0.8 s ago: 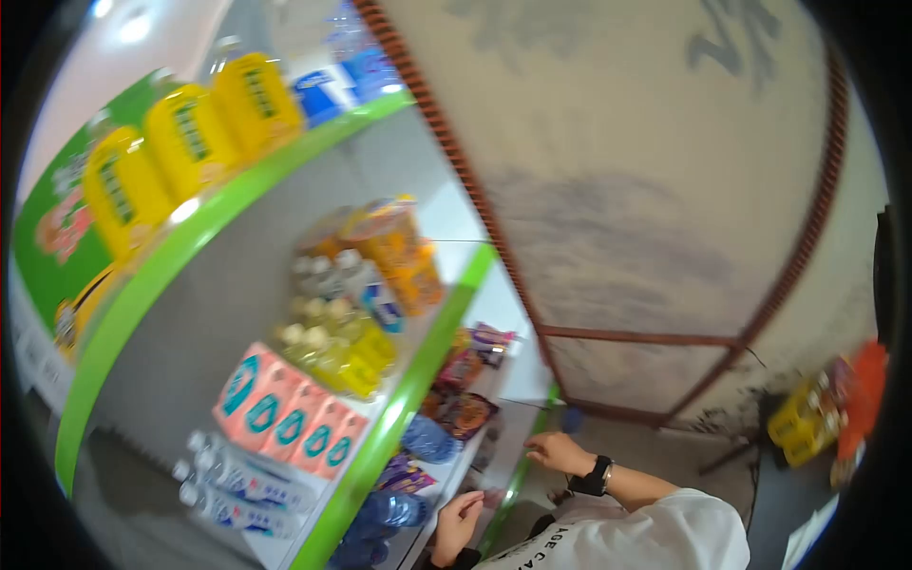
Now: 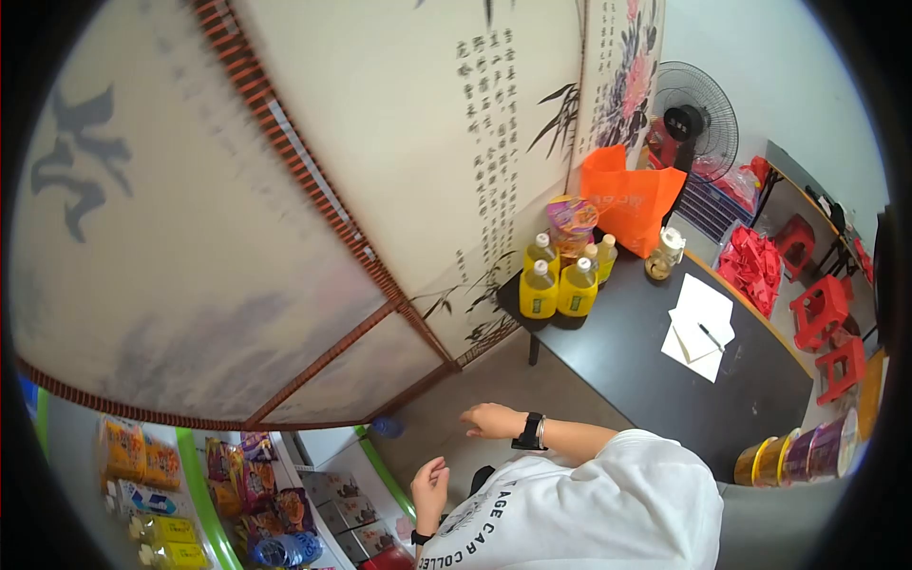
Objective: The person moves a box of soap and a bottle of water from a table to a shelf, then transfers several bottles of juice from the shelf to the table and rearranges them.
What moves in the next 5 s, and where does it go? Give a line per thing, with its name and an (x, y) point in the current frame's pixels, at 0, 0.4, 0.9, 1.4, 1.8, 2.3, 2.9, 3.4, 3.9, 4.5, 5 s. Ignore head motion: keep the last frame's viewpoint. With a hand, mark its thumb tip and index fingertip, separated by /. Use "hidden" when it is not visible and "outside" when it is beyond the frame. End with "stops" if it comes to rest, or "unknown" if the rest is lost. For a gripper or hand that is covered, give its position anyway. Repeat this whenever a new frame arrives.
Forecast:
large yellow juice bottle with white cap: (537, 294) (537, 294) (537, 294) (545, 309) (574, 336) (564, 348) (405, 478) hidden hidden hidden hidden
left hand: (447, 472)/(442, 461) (507, 394)/(504, 384) (524, 313)/(509, 295) (535, 334)/(528, 311) (563, 361)/(553, 329) (567, 373)/(550, 340) (434, 489)/(387, 474) unknown
right hand: (470, 436)/(465, 422) (546, 353)/(547, 340) (544, 317)/(556, 300) (551, 339)/(561, 317) (586, 355)/(595, 328) (572, 370)/(569, 334) (436, 486)/(401, 456) unknown

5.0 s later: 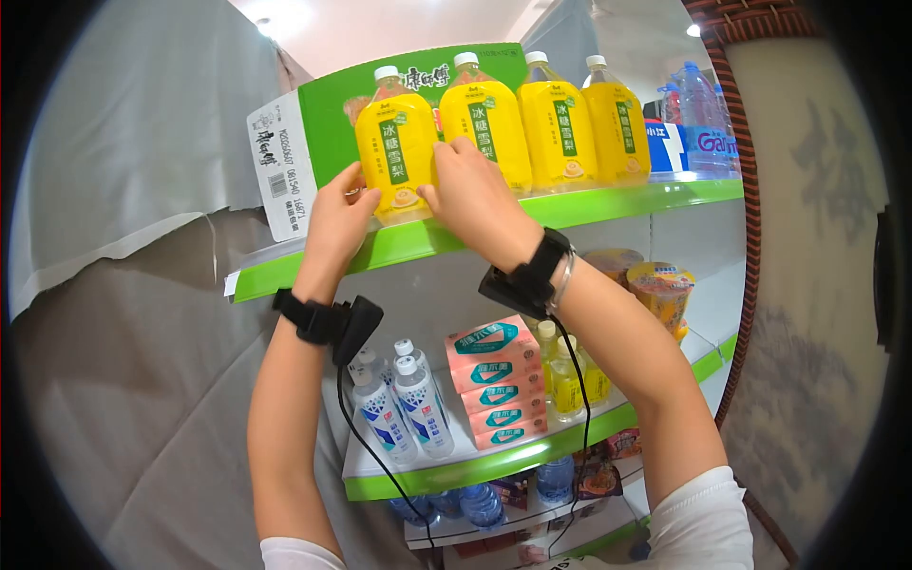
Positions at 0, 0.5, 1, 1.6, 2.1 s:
left hand: (376, 192)/(362, 163) (480, 523)/(486, 511) outside unknown
right hand: (434, 190)/(445, 168) (562, 502)/(566, 484) outside unknown

